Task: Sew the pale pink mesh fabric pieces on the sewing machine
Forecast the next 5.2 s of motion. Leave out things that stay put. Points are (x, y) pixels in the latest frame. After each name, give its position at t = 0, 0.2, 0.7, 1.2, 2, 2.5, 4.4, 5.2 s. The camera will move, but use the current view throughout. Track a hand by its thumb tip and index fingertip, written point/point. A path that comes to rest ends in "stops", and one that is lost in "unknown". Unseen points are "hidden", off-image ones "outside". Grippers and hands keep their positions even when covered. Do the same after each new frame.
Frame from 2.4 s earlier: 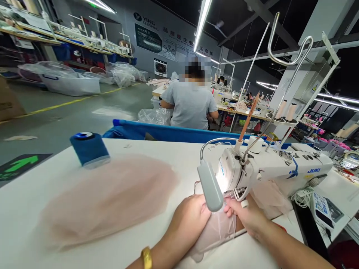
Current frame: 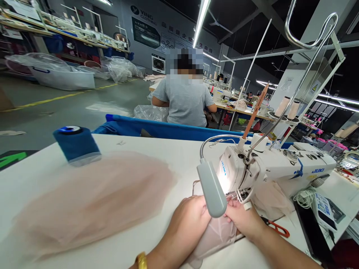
pale pink mesh fabric piece: (216, 235) (216, 235) (216, 235) (216, 235) (216, 234) (220, 230) (222, 231) (226, 228)
left hand: (208, 205)/(208, 216) (209, 206)/(207, 217) (209, 206)/(209, 215) (210, 205)/(206, 217) (210, 204)/(208, 217) (210, 208)/(212, 205) (206, 236)/(214, 235) (207, 233)/(216, 227)
right hand: (217, 207)/(221, 208) (217, 207)/(220, 206) (217, 208)/(221, 207) (217, 207)/(221, 206) (217, 207)/(218, 208) (223, 204)/(223, 205) (233, 227)/(223, 229) (240, 214)/(234, 218)

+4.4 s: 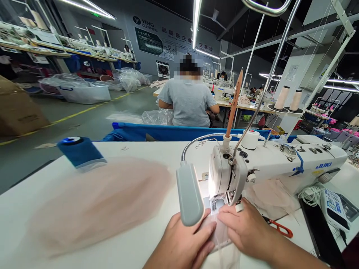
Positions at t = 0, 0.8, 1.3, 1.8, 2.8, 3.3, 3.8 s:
pale pink mesh fabric piece: (221, 230) (225, 227) hidden hidden (222, 226) (226, 226) (217, 222)
orange thread snips: (279, 227) (279, 227) (267, 211) (241, 220) (227, 208) (252, 215) (279, 224)
left hand: (204, 236)/(212, 234) (205, 233)/(215, 226) unknown
right hand: (232, 226)/(222, 229) (239, 213)/(233, 217) (269, 219)/(272, 218) (236, 224)/(236, 219) (233, 210)/(231, 219) (258, 234)/(255, 216) (225, 218)/(225, 225)

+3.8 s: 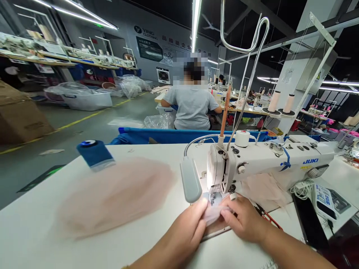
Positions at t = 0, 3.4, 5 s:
pale pink mesh fabric piece: (214, 214) (221, 211) hidden
right hand: (221, 211)/(221, 217) (225, 221)/(226, 220) unknown

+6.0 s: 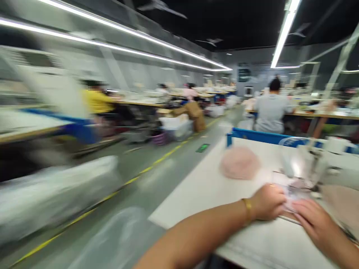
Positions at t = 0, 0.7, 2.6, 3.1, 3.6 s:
pale pink mesh fabric piece: (289, 201) (288, 193) (289, 198) (289, 193) (286, 190)
left hand: (284, 213)/(282, 213) (280, 191)/(282, 200) (277, 195)/(284, 205) (283, 190)/(287, 198) (280, 190)/(286, 189)
right hand: (292, 215)/(286, 212) (296, 195)/(295, 203) (290, 205)/(292, 204) (292, 202)/(289, 192) (293, 202)/(288, 190)

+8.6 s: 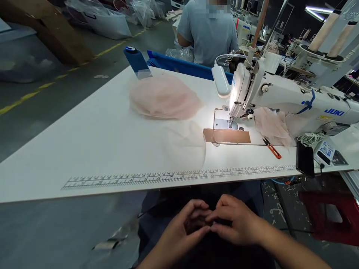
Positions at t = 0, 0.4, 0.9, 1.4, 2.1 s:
small metal bobbin case: (209, 223) (216, 226) (217, 221) (216, 232) (218, 228)
left hand: (211, 229)/(206, 213) (214, 229)/(209, 215) (213, 228)/(216, 217) (211, 237)/(213, 227) (216, 234)/(210, 225)
right hand: (208, 235)/(204, 224) (219, 214)/(220, 218) (223, 215)/(220, 217) (221, 229)/(223, 234) (224, 226)/(225, 226)

